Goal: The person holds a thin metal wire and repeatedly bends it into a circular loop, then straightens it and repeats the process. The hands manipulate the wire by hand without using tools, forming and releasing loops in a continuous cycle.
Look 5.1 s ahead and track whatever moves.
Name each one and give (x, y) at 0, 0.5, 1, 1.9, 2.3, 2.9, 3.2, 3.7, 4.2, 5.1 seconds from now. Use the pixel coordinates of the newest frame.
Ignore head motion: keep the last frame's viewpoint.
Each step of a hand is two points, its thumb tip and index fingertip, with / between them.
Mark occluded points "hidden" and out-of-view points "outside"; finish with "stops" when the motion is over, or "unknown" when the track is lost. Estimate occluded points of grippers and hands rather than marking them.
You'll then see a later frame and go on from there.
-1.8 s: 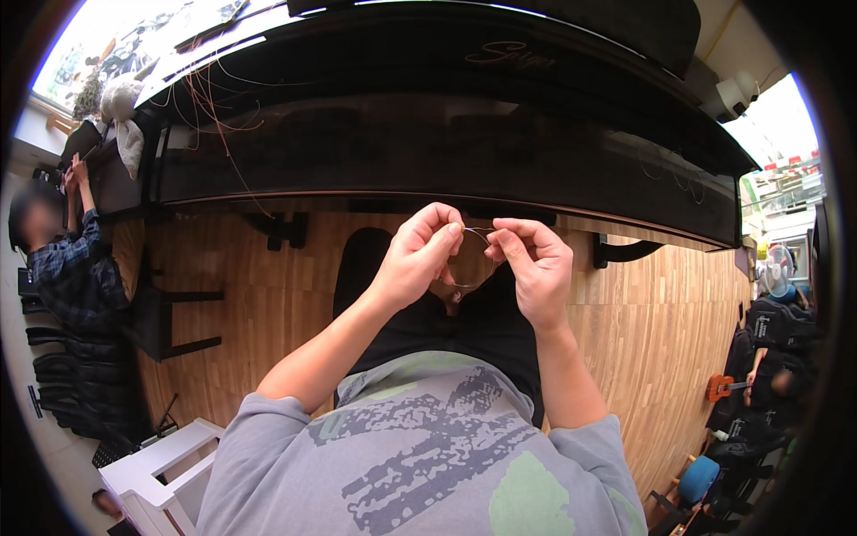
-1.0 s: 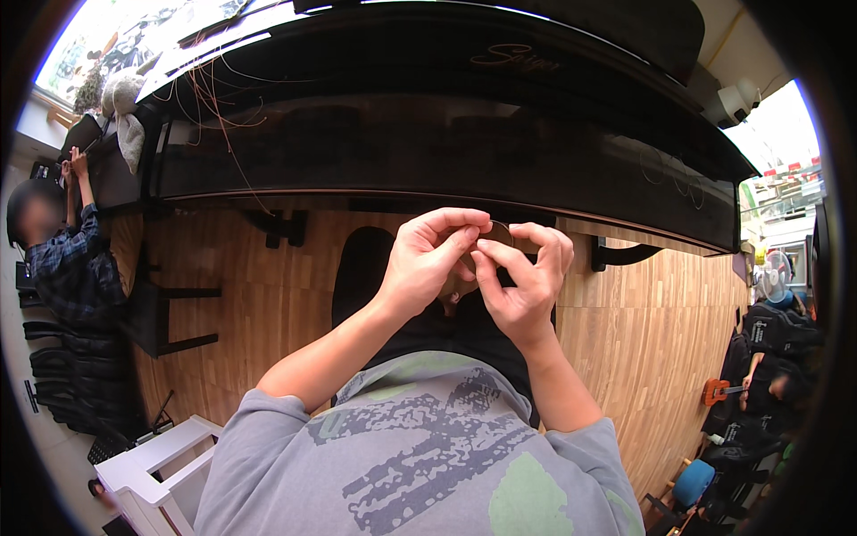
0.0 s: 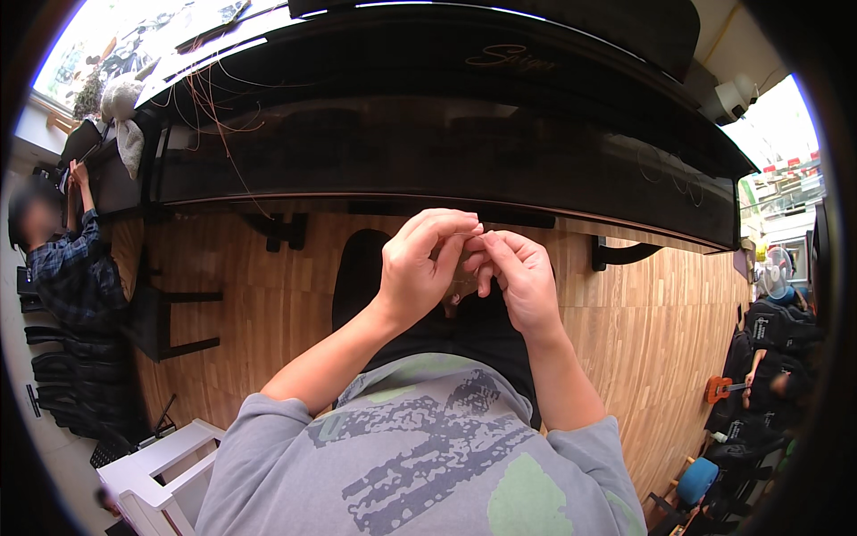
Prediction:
left hand: (461, 230)/(468, 224) (462, 246)/(477, 241) (474, 242)/(487, 244) (481, 242)/(476, 237) (470, 237)/(466, 232) (462, 238)/(464, 232) (475, 250)/(474, 239) (467, 241)/(464, 233) (463, 242)/(463, 232) (463, 234)/(469, 226)
right hand: (491, 235)/(471, 242) (490, 234)/(485, 227) (495, 230)/(496, 224) (499, 255)/(503, 245) (488, 256)/(501, 232) (478, 245)/(479, 230) (487, 239)/(486, 223) (490, 250)/(491, 220) (488, 243)/(482, 240) (476, 247)/(495, 230)

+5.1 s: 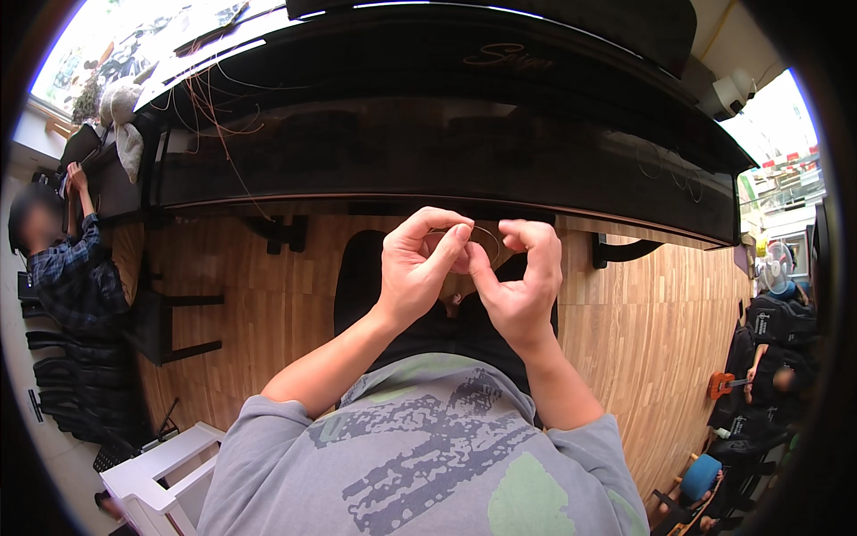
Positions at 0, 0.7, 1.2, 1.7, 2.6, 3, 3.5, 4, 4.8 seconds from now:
small coiled silver wire: (471, 247) (470, 258) (470, 261) (466, 267) (475, 255) stops
left hand: (463, 232)/(469, 224) (457, 228)/(469, 244) (462, 230)/(475, 232) (451, 246)/(456, 242) (460, 256)/(478, 234) (467, 267)/(486, 233) (459, 243)/(458, 231) (462, 241)/(460, 236) (461, 228)/(462, 237)
right hand: (476, 245)/(495, 228) (482, 239)/(486, 237) (483, 242)/(485, 230) (471, 250)/(474, 242) (497, 228)/(488, 233) (504, 222)/(494, 227) (498, 234)/(492, 234) (491, 239)/(485, 232) (480, 244)/(480, 238)

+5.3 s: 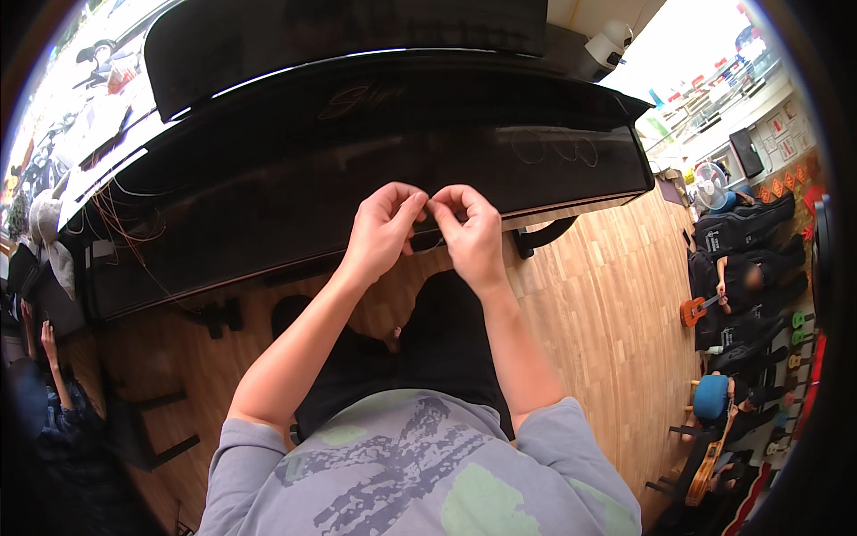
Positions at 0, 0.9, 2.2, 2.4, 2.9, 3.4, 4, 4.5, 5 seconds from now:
small coiled silver wire: (427, 220) (488, 128) hidden hidden (439, 149) stops
long silver wire with ball end: (126, 190) (126, 190) (119, 191) (133, 189) (167, 226) (240, 237) (279, 219) (239, 277) (220, 276)
left hand: (421, 198)/(418, 196) (479, 165)/(479, 122) (145, 192)/(157, 179) (156, 195)/(165, 199) (205, 255)/(219, 267) (336, 333)/(349, 347) (355, 365)/(350, 375) (249, 299)/(279, 279) (159, 161)/(173, 153)
right hand: (438, 202)/(440, 202) (517, 163)/(520, 155) (365, 204)/(385, 216) (368, 204)/(387, 217) (368, 207)/(382, 215) (279, 275)/(280, 297) (302, 260)/(313, 297) (302, 309)/(317, 331) (308, 314)/(324, 336)

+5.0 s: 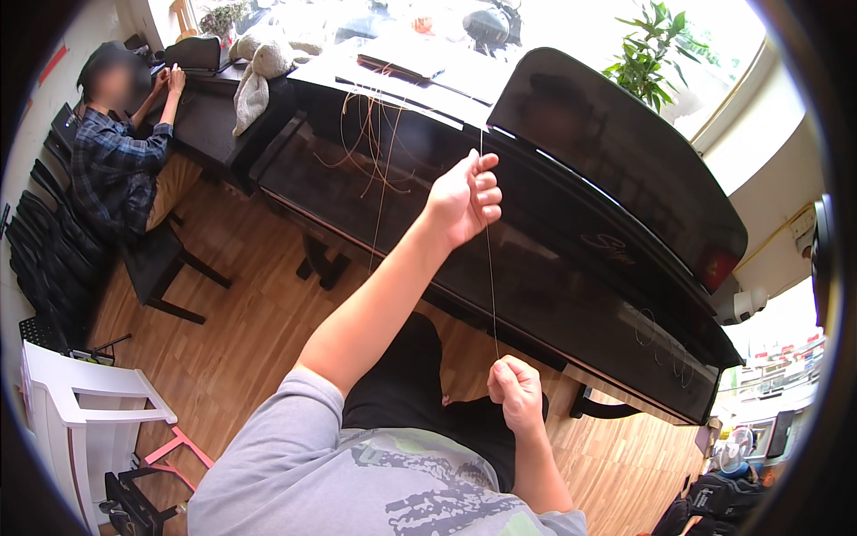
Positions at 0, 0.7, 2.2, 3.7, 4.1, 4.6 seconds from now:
long silver wire with ball end: (491, 295) (454, 272) (629, 337) (546, 336) (536, 330) (526, 356)
left hand: (475, 149)/(495, 160) (440, 99)/(452, 104) (519, 418)/(521, 421) (514, 335)/(511, 281) (525, 369)/(542, 354) (512, 389)/(501, 398)
right hand: (498, 363)/(493, 384) (501, 327)/(491, 327) (615, 357)/(600, 341) (579, 387)/(574, 374) (532, 377)/(534, 369) (517, 398)/(523, 393)

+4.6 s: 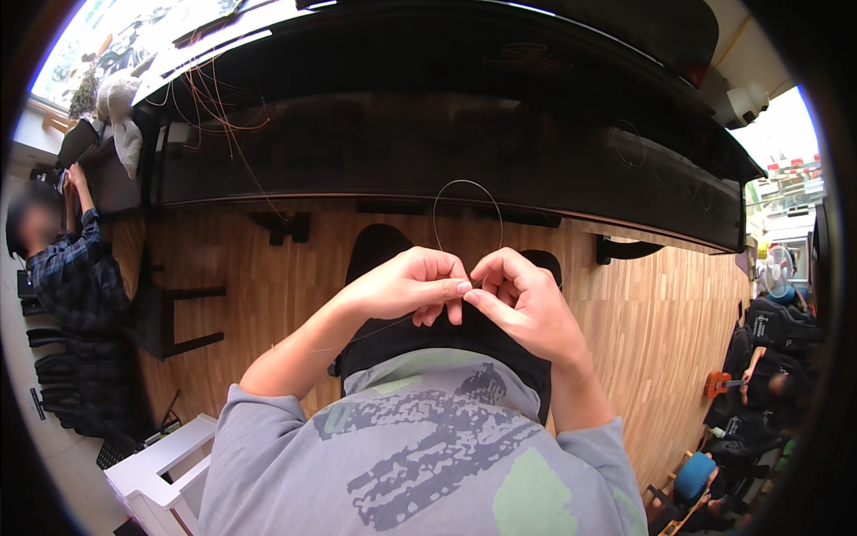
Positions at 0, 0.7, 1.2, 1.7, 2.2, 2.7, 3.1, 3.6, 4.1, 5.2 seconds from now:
long silver wire with ball end: (467, 234) (493, 232) (481, 228) (471, 238) (464, 249) (433, 270) (436, 262) (435, 269) (438, 286) (506, 244)
left hand: (466, 282)/(460, 296) (432, 271)/(442, 239) (347, 232)/(397, 247) (431, 214)/(419, 191) (425, 216)/(437, 196) (409, 196)/(413, 239) (341, 159)/(357, 190) (354, 172)/(368, 204) (343, 169)/(368, 196) (487, 314)/(514, 217)
right hand: (473, 292)/(482, 282) (492, 283)/(495, 282) (474, 275)/(475, 278) (459, 288)/(464, 287) (451, 301)/(458, 298) (442, 322)/(452, 318) (475, 327)/(485, 325) (477, 303)/(484, 301) (468, 350)/(466, 344) (558, 271)/(557, 278)

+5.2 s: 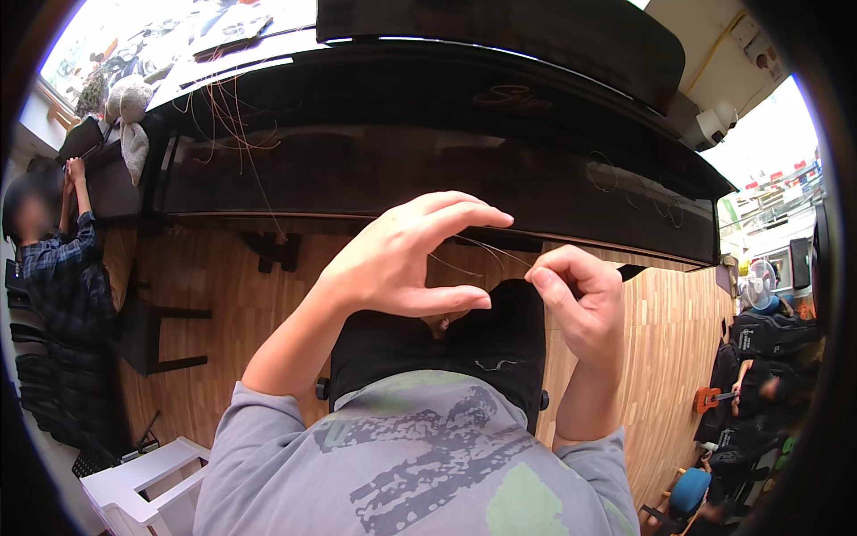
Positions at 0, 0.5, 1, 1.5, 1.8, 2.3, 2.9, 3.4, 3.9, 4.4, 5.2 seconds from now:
long silver wire with ball end: (493, 251) (484, 215) (502, 198) (501, 187) (508, 186) (474, 253) (469, 252) (476, 249) (471, 232) (462, 265) (478, 261)
left hand: (479, 309)/(499, 228) (455, 198)/(521, 236) (445, 193)/(498, 210) (424, 174)/(469, 180) (440, 175)/(478, 174) (454, 199)/(499, 219) (434, 203)/(489, 209) (437, 204)/(491, 202) (419, 191)/(470, 184) (446, 216)/(489, 229) (459, 242)/(463, 233)
right hand: (538, 272)/(537, 279) (521, 211)/(517, 223) (533, 195)/(530, 203) (543, 228)/(539, 219) (536, 248)/(563, 205) (453, 298)/(498, 202) (452, 290)/(495, 201) (461, 282)/(497, 212) (453, 316)/(482, 291) (499, 256)/(519, 223) (504, 241)/(495, 241)

